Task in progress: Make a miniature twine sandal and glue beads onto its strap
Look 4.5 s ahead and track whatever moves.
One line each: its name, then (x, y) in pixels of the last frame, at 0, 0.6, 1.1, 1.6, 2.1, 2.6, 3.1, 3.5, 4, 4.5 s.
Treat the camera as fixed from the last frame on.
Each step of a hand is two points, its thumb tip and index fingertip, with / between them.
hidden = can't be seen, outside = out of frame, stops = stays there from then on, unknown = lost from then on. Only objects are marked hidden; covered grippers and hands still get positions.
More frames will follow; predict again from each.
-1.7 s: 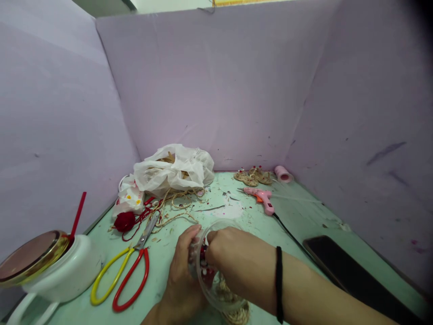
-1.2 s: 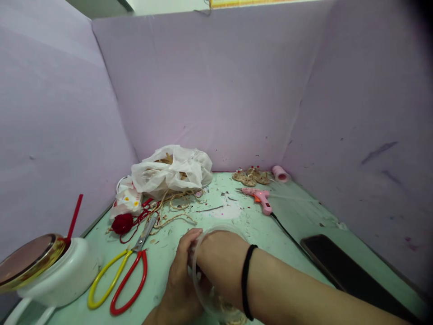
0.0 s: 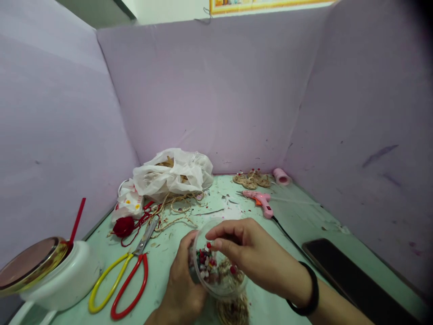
clear plastic cup of beads: (215, 262) (197, 239) (181, 240) stops
bunch of small white and red beads: (211, 246) (210, 212) (190, 207) (192, 201) (195, 203) (191, 202) (196, 200) (200, 198) (203, 198) (206, 195)
left hand: (213, 268)/(197, 233) (203, 252)/(192, 226) (160, 223)/(164, 213) (189, 198)/(189, 209) (191, 215)/(202, 209) (191, 202)/(187, 202) (195, 199)/(191, 200) (180, 192)/(179, 195) (201, 221)/(209, 224) (202, 219)/(210, 225)
right hand: (213, 244)/(203, 244) (211, 207)/(209, 203) (192, 203)/(191, 199) (193, 200)/(192, 197) (199, 197)/(198, 191) (195, 196)/(196, 192) (190, 200)/(190, 197) (201, 194)/(207, 189) (203, 193)/(206, 188) (209, 193)/(212, 187)

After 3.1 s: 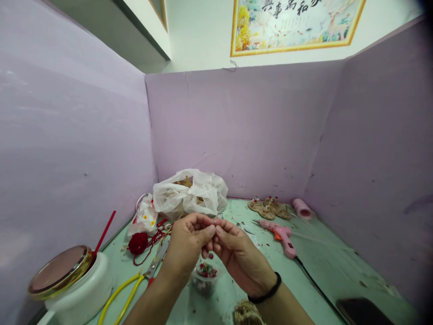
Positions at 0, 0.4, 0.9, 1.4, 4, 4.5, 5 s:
bunch of small white and red beads: (219, 228) (223, 227) (226, 227) (230, 225) (276, 320) outside outside
left hand: (220, 228)/(214, 227) (204, 217)/(202, 220) (222, 252)/(231, 256) (223, 250)/(231, 258) (175, 214)/(168, 207) (249, 302)/(243, 295) (259, 313)/(254, 318)
right hand: (215, 228)/(213, 224) (225, 223)/(230, 218) (228, 223)/(229, 216) (234, 223)/(236, 217) (272, 308)/(267, 293) (273, 313)/(269, 299) (271, 324)/(263, 306)

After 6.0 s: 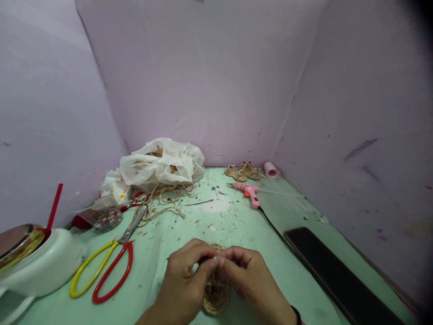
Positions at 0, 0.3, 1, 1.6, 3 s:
small white bead: (217, 259) hidden hidden (208, 255) hidden
left hand: (215, 257)/(221, 265) (212, 268)/(216, 277) (220, 261)/(204, 283) (212, 245)/(206, 269) (194, 235)/(193, 236)
right hand: (214, 257)/(216, 267) (219, 266)/(220, 275) (229, 259)/(231, 268) (226, 246)/(220, 246) (248, 220)/(255, 240)

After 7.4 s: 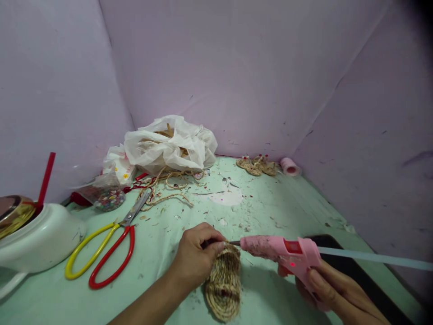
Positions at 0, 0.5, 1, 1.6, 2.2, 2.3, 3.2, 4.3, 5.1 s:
pink hot glue gun: hidden (297, 250) (296, 246) (300, 245) (317, 234) (335, 228) (383, 233) (253, 212) (253, 215)
small white bead: (225, 243) (227, 244) (229, 245) (228, 243) (234, 246) (234, 246) hidden hidden hidden
left hand: (222, 243)/(228, 247) (221, 244)/(225, 250) (218, 245)/(229, 249) (215, 240)/(225, 245) (203, 218)/(204, 217) (210, 209)/(210, 208) (272, 208)/(275, 211) (225, 237)/(224, 236) (221, 232)/(217, 230)

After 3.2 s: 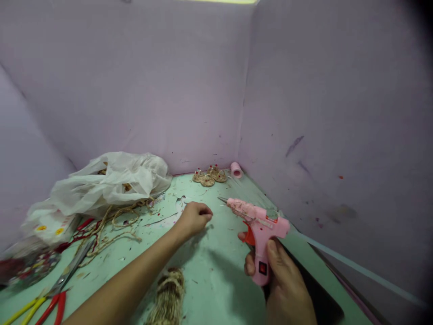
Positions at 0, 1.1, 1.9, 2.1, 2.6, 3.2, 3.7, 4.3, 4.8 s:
pink hot glue gun: (261, 224) (176, 237) (180, 239) (201, 218) (184, 233) (176, 238) (170, 245) (164, 240) (154, 245)
small white bead: hidden (146, 278) (140, 275) (141, 276) (144, 277) (148, 279) (141, 278) (133, 277) hidden
left hand: (210, 221)/(213, 223) (142, 275)/(150, 272) (141, 271)/(145, 268) (136, 264)/(142, 257) (143, 273)/(140, 274) (146, 282)/(146, 280) (146, 286)/(144, 286) (133, 270)/(130, 269) (132, 273)/(130, 272)
right hand: (267, 240)/(250, 239) (146, 278)/(158, 263) (163, 267)/(166, 270) (183, 239)/(190, 236) (160, 263)/(168, 254) (146, 275)/(162, 270) (143, 283)/(154, 278) (143, 273)/(154, 267) (131, 284)/(136, 274)

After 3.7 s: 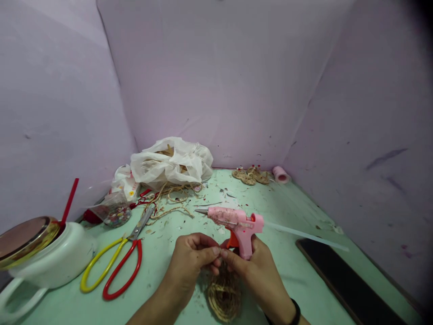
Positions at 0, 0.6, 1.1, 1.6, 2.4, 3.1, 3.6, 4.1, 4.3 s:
pink hot glue gun: (240, 224) (232, 218) (225, 220) (223, 219) (250, 201) (222, 223) (229, 221) stops
small white bead: (216, 243) (209, 240) hidden hidden hidden (199, 224) (196, 221) (189, 221) (196, 220)
left hand: (225, 250)/(219, 251) (209, 235)/(204, 233) (212, 237)/(206, 235) (212, 234)/(205, 235) (168, 216)/(170, 209) (200, 225)/(196, 225) (193, 222)/(191, 218) (191, 221)/(188, 219) (197, 220)/(196, 218)
right hand: (219, 248)/(226, 248) (215, 240)/(222, 238) (208, 245)/(210, 239) (206, 247)/(210, 238) (235, 219)/(237, 214) (207, 249)/(208, 246) (213, 246)/(214, 242) stops

